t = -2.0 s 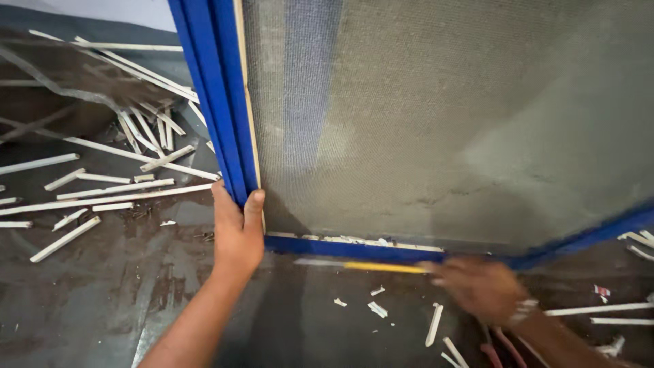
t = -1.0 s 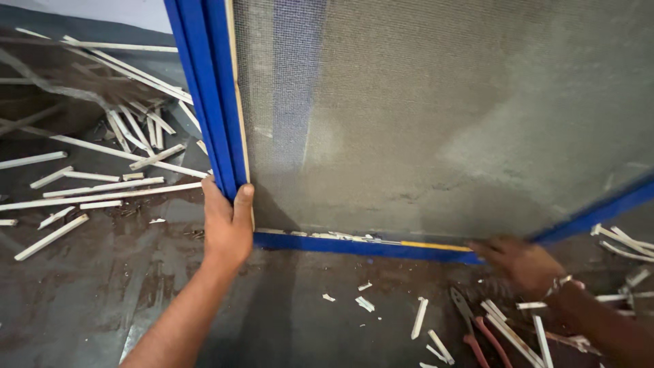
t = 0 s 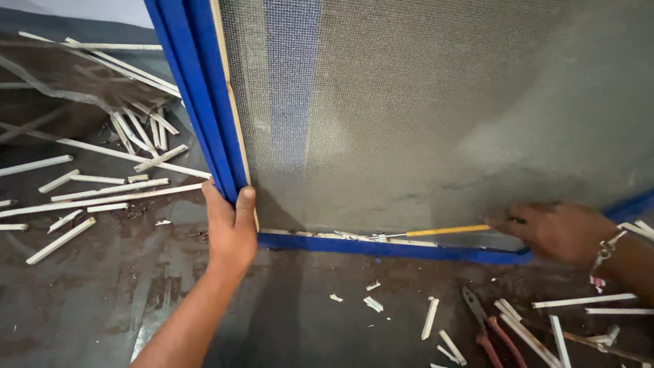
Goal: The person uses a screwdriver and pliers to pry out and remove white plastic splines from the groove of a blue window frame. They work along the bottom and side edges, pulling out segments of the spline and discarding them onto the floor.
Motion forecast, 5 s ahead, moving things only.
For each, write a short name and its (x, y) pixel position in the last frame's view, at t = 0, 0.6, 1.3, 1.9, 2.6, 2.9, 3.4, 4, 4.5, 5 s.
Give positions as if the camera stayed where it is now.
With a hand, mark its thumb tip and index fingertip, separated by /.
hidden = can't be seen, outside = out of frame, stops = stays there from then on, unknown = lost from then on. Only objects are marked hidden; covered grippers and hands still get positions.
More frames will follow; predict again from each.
yellow screwdriver with green handle: (470, 228) (453, 256) (448, 258) (444, 274) (462, 261) (445, 219) (437, 275) (439, 256) (435, 252) (422, 250)
left hand: (247, 187)/(230, 179) (246, 185)/(227, 175) (244, 185)/(226, 176) (250, 187)/(230, 176) (255, 185)/(229, 174) (253, 186)/(230, 176) (247, 182)/(227, 173) (250, 184)/(229, 174) (252, 180)/(230, 169) (254, 177)/(232, 164)
right hand: (528, 245)/(484, 218) (490, 282)/(466, 248) (481, 285)/(461, 249) (487, 303)/(466, 269) (503, 280)/(495, 269) (488, 211)/(484, 212) (480, 283)/(462, 281) (467, 265)/(460, 260) (458, 261)/(452, 249) (459, 263)/(457, 249)

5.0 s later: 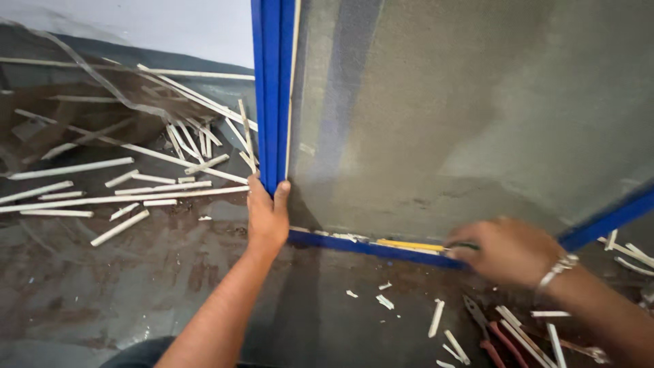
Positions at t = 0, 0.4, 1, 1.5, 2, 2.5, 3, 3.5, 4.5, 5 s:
yellow screwdriver with green handle: (427, 247) (435, 255) (424, 235) (417, 234) (416, 228) (383, 321) stops
red-handled pliers: (489, 331) (489, 331) (489, 331) (489, 331) (489, 331) (489, 331) (489, 331) (489, 331) (490, 326) (390, 262)
short mangled white spline piece: (346, 236) (346, 236) (346, 236) (346, 236) (346, 236) (346, 236) (352, 228) (369, 262) (400, 275) (400, 275)
left hand: (286, 182)/(267, 171) (285, 185)/(266, 177) (290, 185)/(270, 177) (288, 187)/(267, 178) (292, 185)/(271, 174) (296, 182)/(275, 172) (298, 184)/(273, 174) (297, 183)/(275, 173) (302, 183)/(281, 171) (308, 180)/(282, 166)
right hand: (459, 261)/(457, 252) (458, 266)/(451, 258) (455, 242)/(461, 241) (448, 242)/(448, 229) (457, 242)/(457, 233) (353, 244)/(366, 241) (348, 225)/(355, 229) (373, 269)/(384, 265) (484, 337)/(509, 331) (397, 285)/(397, 285)

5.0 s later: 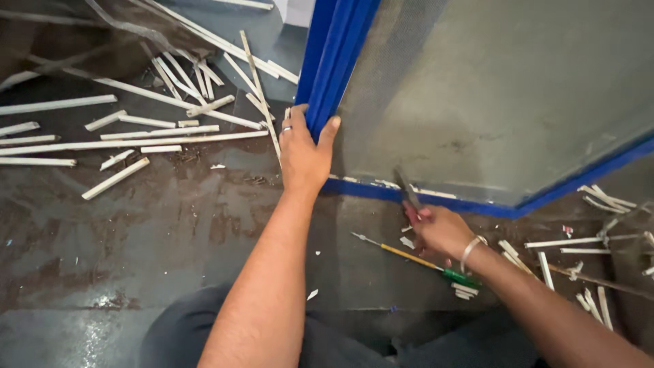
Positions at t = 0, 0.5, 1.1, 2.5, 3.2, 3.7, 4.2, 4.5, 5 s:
red-handled pliers: (413, 204) (388, 191) (380, 189) (382, 180) (383, 187) (391, 198) (385, 222) (402, 221) (399, 195)
right hand: (414, 227)/(412, 227) (401, 210)/(407, 212) (389, 199)/(402, 200) (389, 186)/(407, 190) (383, 186)/(403, 193) (397, 213)/(406, 191) (386, 231)/(401, 218) (403, 240)/(406, 229) (411, 211)/(413, 207)

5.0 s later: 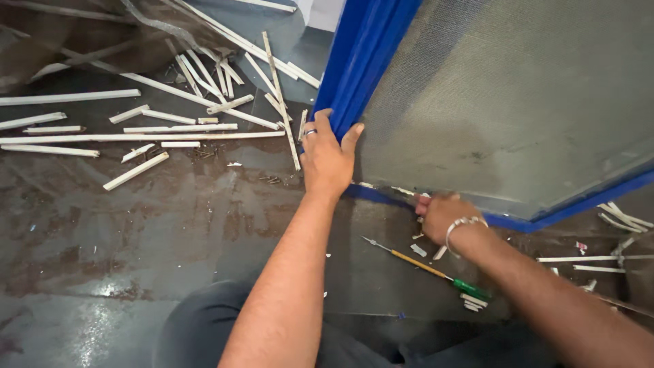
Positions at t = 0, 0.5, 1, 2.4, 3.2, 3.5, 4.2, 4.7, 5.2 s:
red-handled pliers: (414, 201) (415, 195) (408, 185) (410, 208) (408, 203) (400, 211) (405, 217) (412, 189) (411, 171)
right hand: (424, 218)/(425, 214) (420, 193)/(430, 196) (397, 195)/(406, 197) (413, 228)/(424, 203) (403, 226)/(429, 207) (397, 235)/(421, 222) (414, 238)/(416, 235) (411, 196)/(422, 204) (411, 182)/(428, 179)

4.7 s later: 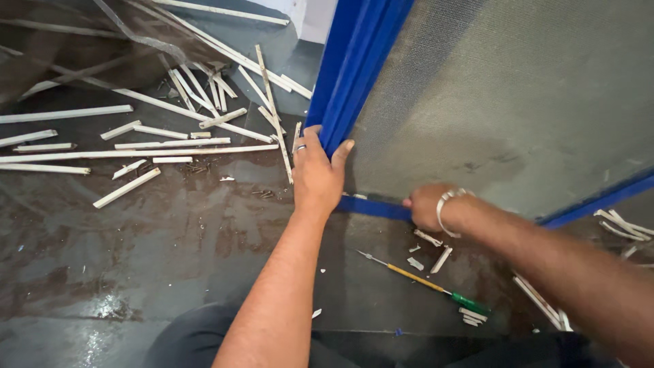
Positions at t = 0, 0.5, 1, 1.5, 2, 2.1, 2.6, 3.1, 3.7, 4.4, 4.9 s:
yellow screwdriver with green handle: (422, 281) (422, 281) (422, 281) (422, 281) (422, 281) (422, 281) (437, 285) (478, 248) (502, 235) (431, 259) (437, 280)
red-handled pliers: (407, 203) (400, 188) (386, 196) (396, 206) (438, 263) (457, 255) (475, 266) stops
left hand: (349, 143)/(316, 127) (354, 144)/(322, 129) (356, 145)/(324, 130) (355, 141)/(320, 127) (351, 144)/(317, 129) (349, 142)/(317, 130) (335, 139)/(300, 131) (332, 147)/(303, 142) (338, 147)/(302, 135) stops
right hand: (406, 208)/(418, 216) (406, 196)/(422, 194) (416, 208)/(415, 208) (404, 223)/(414, 195) (438, 271)/(436, 257) (461, 270)/(464, 254) (440, 303)/(439, 287) (475, 282)/(477, 267) (488, 261)/(488, 241) (413, 304)/(402, 274) (435, 335)/(426, 288)

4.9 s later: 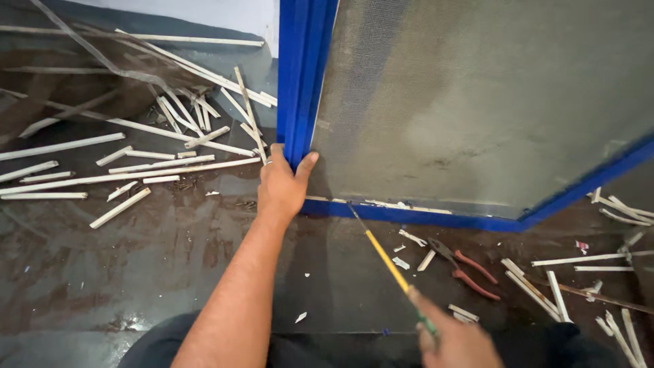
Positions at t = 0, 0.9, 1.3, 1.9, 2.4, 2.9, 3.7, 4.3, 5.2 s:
yellow screwdriver with green handle: (396, 274) (381, 286) (430, 239) (403, 273) (425, 236) (399, 215) (348, 141) (346, 137) (350, 135)
red-handled pliers: (457, 263) (457, 263) (457, 263) (457, 263) (457, 263) (457, 263) (452, 257) (493, 215) outside
left hand: (316, 155)/(282, 146) (313, 156)/(282, 153) (313, 156)/(282, 152) (310, 160)/(281, 158) (310, 160)/(283, 157) (289, 174)/(272, 154) (359, 148)/(363, 144) (353, 142)/(359, 118) (357, 139)/(362, 116)
right hand: (425, 334)/(414, 287) (387, 329)/(391, 307) (461, 267)/(450, 250) (428, 307)/(412, 311) (457, 276)/(452, 252) (427, 238)/(419, 223) (437, 254)/(445, 212) (480, 214)/(476, 193) (436, 79)/(431, 43)

